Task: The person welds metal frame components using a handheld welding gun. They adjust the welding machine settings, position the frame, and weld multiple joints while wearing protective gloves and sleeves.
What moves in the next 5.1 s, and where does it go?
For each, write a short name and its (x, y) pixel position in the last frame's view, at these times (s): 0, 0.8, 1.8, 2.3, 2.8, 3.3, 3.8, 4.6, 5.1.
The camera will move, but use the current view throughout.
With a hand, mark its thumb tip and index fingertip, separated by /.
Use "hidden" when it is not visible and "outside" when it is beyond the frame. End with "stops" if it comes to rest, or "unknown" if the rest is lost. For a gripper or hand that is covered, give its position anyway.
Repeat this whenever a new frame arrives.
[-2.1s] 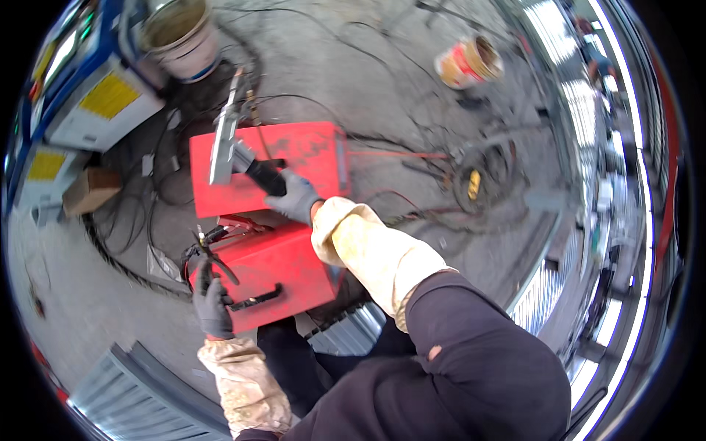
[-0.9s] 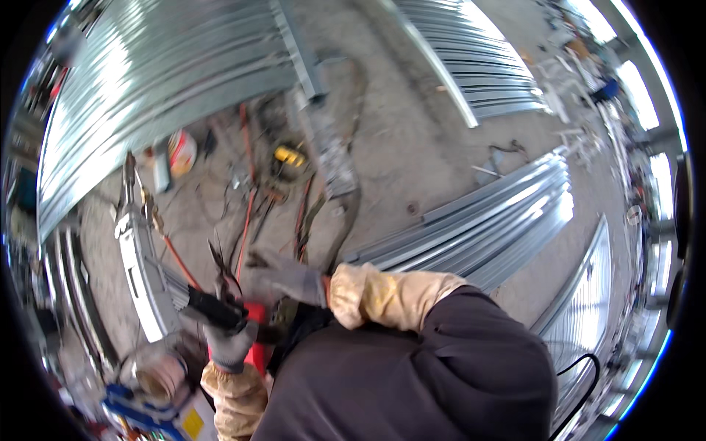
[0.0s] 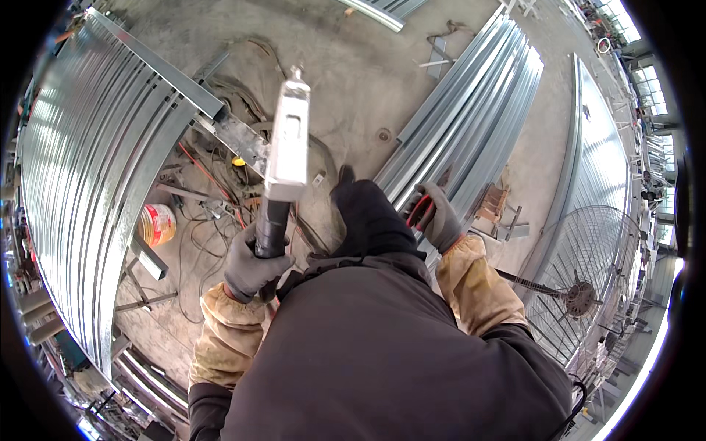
silver handheld welding gun: (286, 154) outside outside outside outside outside outside (97, 7) (101, 8)
red-handled needle-nose pliers: (427, 203) (407, 66) outside outside outside outside outside (105, 0) outside
left hand: (290, 260)/(281, 237) (289, 36)/(278, 29) outside outside outside outside outside (100, 1)/(99, 5) (102, 4)/(100, 10)
right hand: (424, 185)/(411, 188) (406, 67)/(397, 73) outside outside outside outside outside outside/(105, 1) outside

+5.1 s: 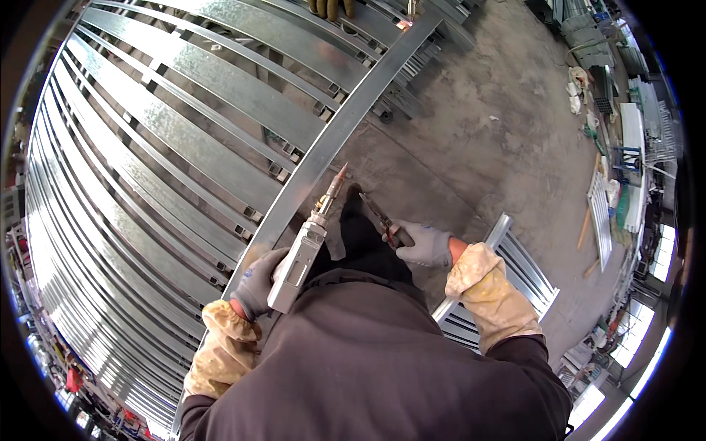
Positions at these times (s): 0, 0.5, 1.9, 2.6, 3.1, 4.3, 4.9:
silver handheld welding gun: (301, 257) (360, 225) (384, 180) (368, 185) (340, 251) (373, 340) (388, 337)
red-handled needle-nose pliers: (384, 219) (407, 211) (420, 157) (424, 166) (432, 204) (443, 291) (448, 290)
left hand: (301, 289)/(295, 252) (350, 248)/(342, 223) (388, 199)/(385, 188) (377, 209)/(372, 197) (351, 275)/(350, 254) (335, 341)/(332, 326) (355, 342)/(351, 328)
right hand: (398, 251)/(387, 239) (406, 235)/(398, 218) (408, 169)/(405, 169) (428, 186)/(424, 179) (450, 227)/(435, 214) (470, 310)/(456, 296) (470, 306)/(458, 297)

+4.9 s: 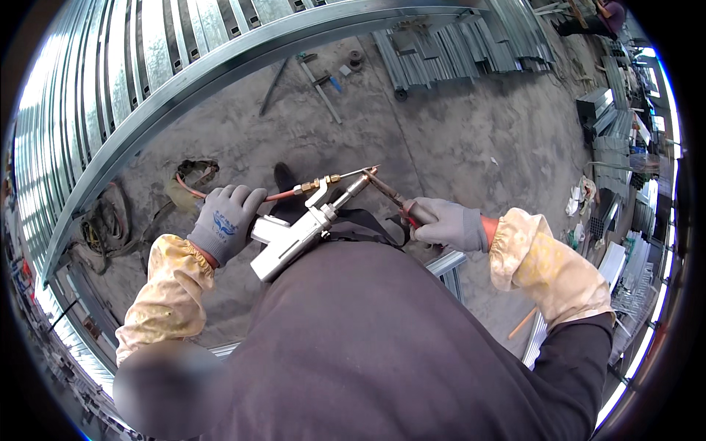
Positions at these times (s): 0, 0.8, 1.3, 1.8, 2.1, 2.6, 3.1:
silver handheld welding gun: (295, 237) (284, 208) (365, 103) (378, 82) (378, 80) (374, 84) (327, 62)
red-handled needle-nose pliers: (399, 203) (390, 195) (415, 146) (412, 87) (413, 84) (413, 83) (425, 89)
left hand: (254, 221)/(260, 193) (252, 191)/(259, 166) (348, 131)/(349, 116) (377, 100)/(375, 94) (376, 96)/(376, 93) (370, 101)/(372, 97) (322, 86)/(339, 75)
right hand: (419, 237)/(406, 224) (405, 233)/(395, 222) (398, 160)/(402, 141) (399, 85)/(397, 81) (399, 80)/(397, 79) (399, 78)/(398, 77) (419, 101)/(416, 90)

